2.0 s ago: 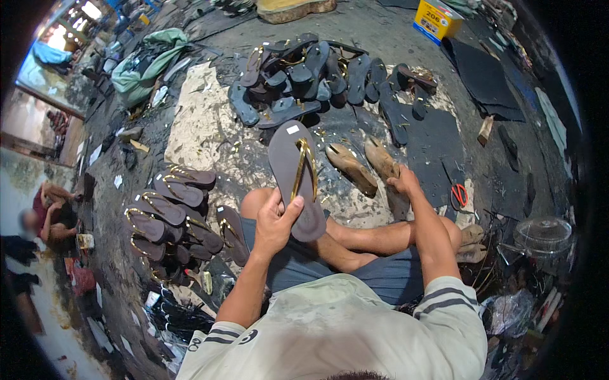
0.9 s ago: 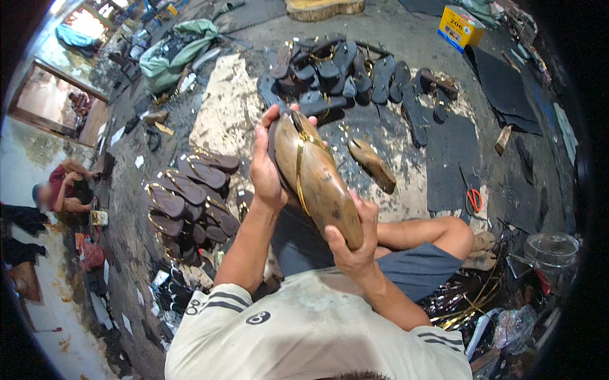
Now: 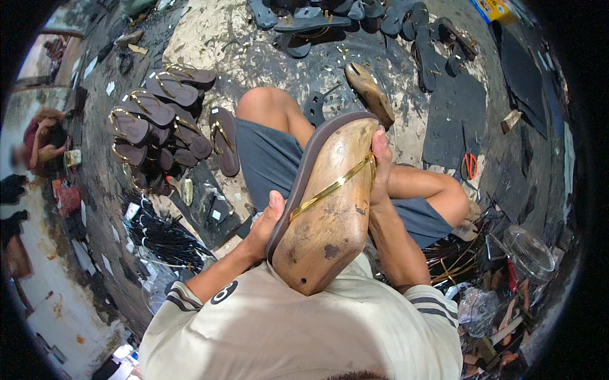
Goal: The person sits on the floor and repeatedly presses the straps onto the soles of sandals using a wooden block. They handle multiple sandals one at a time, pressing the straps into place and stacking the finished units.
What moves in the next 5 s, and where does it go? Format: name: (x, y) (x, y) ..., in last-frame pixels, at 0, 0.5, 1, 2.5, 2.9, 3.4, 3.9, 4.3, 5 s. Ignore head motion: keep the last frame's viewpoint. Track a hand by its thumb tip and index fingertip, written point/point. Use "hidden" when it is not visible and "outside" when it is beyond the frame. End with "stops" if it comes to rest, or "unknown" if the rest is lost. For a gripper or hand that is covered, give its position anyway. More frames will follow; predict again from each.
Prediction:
wooden shoe last: (328, 204) (325, 208) (319, 187) (286, 59) (334, 82) (350, 96) stops
brown sandal with gold straps: (304, 185) (298, 188) (318, 163) (247, 69) (190, 91) (205, 124) stops
brown sandal with gold straps: (425, 61) (425, 61) (425, 61) (425, 61) (425, 61) (412, 54) (313, 71) (322, 172) (316, 167)
left hand: (275, 191)/(316, 194) (259, 226)/(288, 224) (330, 242)/(305, 145) (221, 90)/(257, 46) (169, 86)/(171, 83) (177, 134)/(171, 125) (297, 55)/(276, 23) (323, 154)/(332, 134) (320, 131)/(309, 91)
right hand: (385, 131)/(334, 129) (374, 131)/(336, 128) (356, 112)/(324, 116) (308, 127)/(348, 81) (338, 102)/(351, 92) (404, 83)/(430, 76) (323, 149)/(345, 112) (337, 142)/(332, 125) (336, 143)/(333, 127)

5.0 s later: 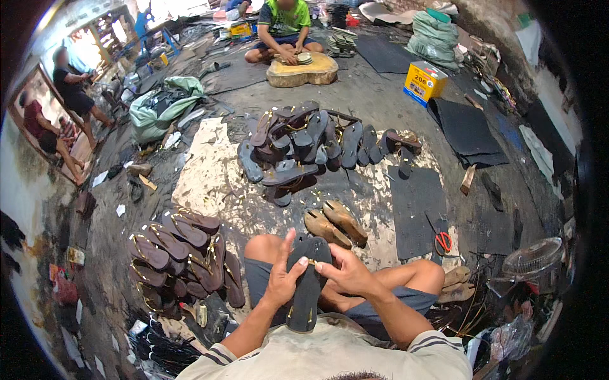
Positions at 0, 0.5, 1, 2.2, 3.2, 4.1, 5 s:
wooden shoe last: (344, 222) (344, 222) (332, 224) (282, 235) (284, 301) (298, 297) (292, 260)
brown sandal with gold straps: (306, 283) (292, 234) (262, 209) (281, 220) (318, 290) (299, 276) (313, 231)
left hand: (305, 259)/(294, 233) (295, 255)/(292, 240) (256, 219)/(258, 218) (298, 254)/(264, 226) (277, 308)/(261, 271) (272, 308)/(294, 307) (280, 241)/(295, 215)
right hand: (317, 264)/(313, 255) (354, 208)/(365, 199) (345, 247)/(342, 231) (294, 264)/(301, 230) (321, 309)/(316, 322) (317, 251)/(297, 257) (331, 274)/(311, 252)

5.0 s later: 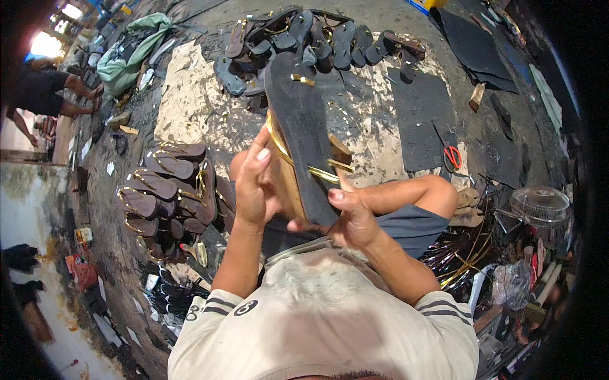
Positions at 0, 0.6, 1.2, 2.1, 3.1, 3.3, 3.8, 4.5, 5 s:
wooden shoe last: (284, 176) (278, 161) (272, 146) (360, 127) (360, 127) (360, 127) (364, 122) (299, 166) (274, 151)
brown sandal with gold straps: (301, 138) (304, 128) (219, 156) hidden hidden hidden hidden hidden hidden
brown sandal with gold straps: (275, 81) (275, 81) (275, 81) (264, 83) (320, 217) (331, 175) (260, 151) (228, 98) (223, 120)
left hand: (260, 155)/(278, 121) (308, 178)/(284, 138) (204, 167)/(250, 125) (248, 85)/(236, 77) (303, 180)/(290, 145) (322, 194)/(301, 149) (254, 167)/(256, 161) (232, 128)/(230, 122) (168, 101)/(199, 66)
right hand: (330, 193)/(304, 164) (315, 172)/(325, 144) (289, 188)/(310, 135) (382, 141)/(387, 130) (317, 192)/(318, 181) (318, 150)/(326, 141) (355, 137)/(374, 123) (333, 192)/(331, 164) (291, 201)/(309, 156)

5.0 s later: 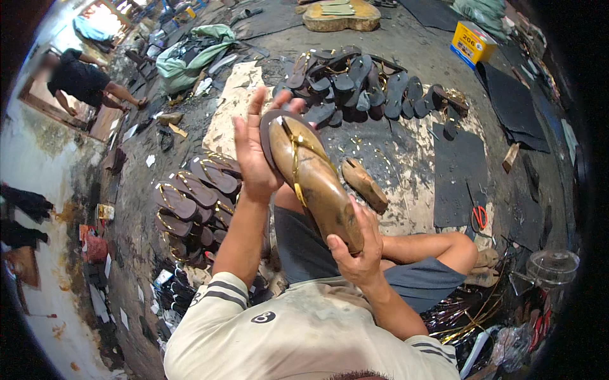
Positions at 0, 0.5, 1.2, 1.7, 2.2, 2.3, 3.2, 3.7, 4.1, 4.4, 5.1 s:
wooden shoe last: (321, 188) (314, 187) (308, 267) (342, 256) (342, 269) (341, 268) (325, 219) (313, 201) (304, 187) (328, 200) (407, 184)
brown sandal with gold straps: (285, 152) (310, 170) (330, 251) (340, 238) (324, 251) (322, 250) (344, 196) (345, 177) (274, 181) (229, 171) (246, 175)
left hand: (237, 123)/(270, 96) (332, 208)/(298, 179) (294, 276)/(290, 235) (339, 299)/(328, 234) (301, 277)/(324, 280) (304, 282)/(322, 287) (308, 210)/(318, 171) (339, 222)/(325, 184) (262, 184)/(293, 159) (207, 166)/(205, 165) (314, 141)/(307, 140)
right hand: (331, 237)/(354, 200) (324, 224)/(334, 187) (350, 270)/(345, 289) (369, 203)/(341, 215) (368, 203)/(338, 210) (364, 204)/(338, 213) (365, 243)/(330, 219) (351, 220)/(357, 194) (321, 227)/(341, 185) (343, 213)/(345, 198) (409, 172)/(414, 164)

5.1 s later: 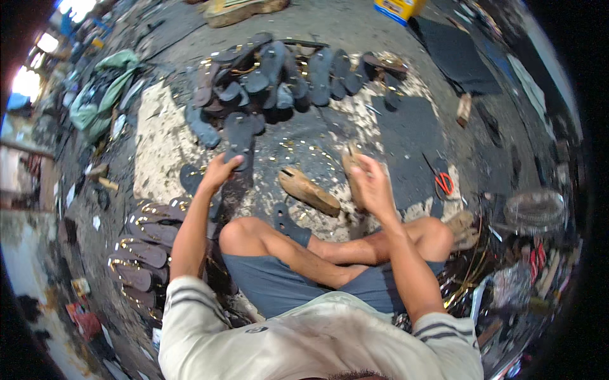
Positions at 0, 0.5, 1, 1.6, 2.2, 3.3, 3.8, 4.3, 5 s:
wooden shoe last: (308, 191) (308, 191) (308, 191) (314, 193) (284, 245) (253, 226) (291, 294) (279, 310) (294, 286)
brown sandal with gold straps: (181, 226) (193, 224) stops
brown sandal with gold straps: (239, 141) (307, 267) (314, 293) (271, 227) (222, 190) (235, 214) (303, 279) (294, 299) (280, 273)
left hand: (238, 160)/(232, 159) (298, 245)/(289, 214) (304, 267)/(298, 247) (277, 245)/(275, 228) (232, 222)/(235, 214) (272, 242)/(214, 208) (280, 312)/(259, 271) (258, 338)/(246, 295) (252, 298)/(287, 276)
right hand: (355, 170)/(359, 157) (319, 226)/(311, 205) (318, 265)/(315, 248) (317, 186)/(328, 166) (309, 280)/(309, 241) (276, 271)/(284, 241) (309, 264)/(301, 253) (318, 304)/(320, 322) (310, 237)/(279, 244)

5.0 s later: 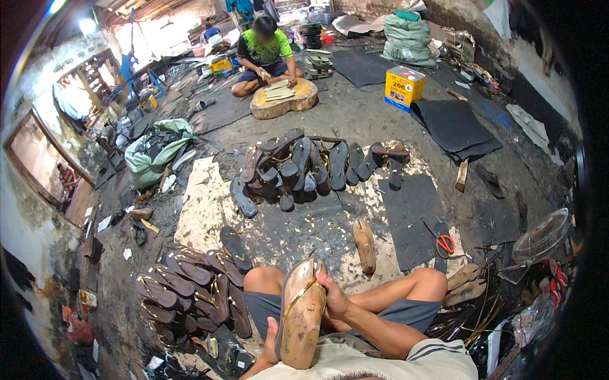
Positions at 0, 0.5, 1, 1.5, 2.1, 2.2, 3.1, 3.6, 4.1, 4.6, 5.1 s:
wooden shoe last: (303, 315) (295, 320) (290, 324) (301, 275) hidden hidden (336, 241) stops
brown sandal with gold straps: (293, 299) (286, 302) (302, 305) (313, 257) (312, 230) (313, 229) (210, 294) (209, 286) hidden hidden hidden
dark sandal with gold straps: (395, 175) (395, 175) (395, 175) (395, 175) (395, 175) (395, 175) (395, 175) (392, 170) (371, 189) (335, 315) (328, 310)
left hand: (267, 315)/(298, 309) (262, 334)/(284, 328) (287, 331)/(262, 285) (286, 271)/(300, 237) (317, 275)/(294, 240) (315, 275)/(292, 241) (193, 291)/(181, 283) (206, 306)/(199, 301) (260, 244)/(261, 233) (311, 292)/(312, 282) (314, 297)/(306, 271)
right hand: (319, 271)/(296, 279) (310, 275)/(288, 282) (290, 279)/(284, 266) (339, 294)/(310, 281) (327, 269)/(329, 249) (331, 264)/(326, 250) (351, 219)/(358, 221) (382, 184)/(393, 176) (371, 224)/(378, 208) (327, 288)/(329, 276) (327, 297)/(324, 294)

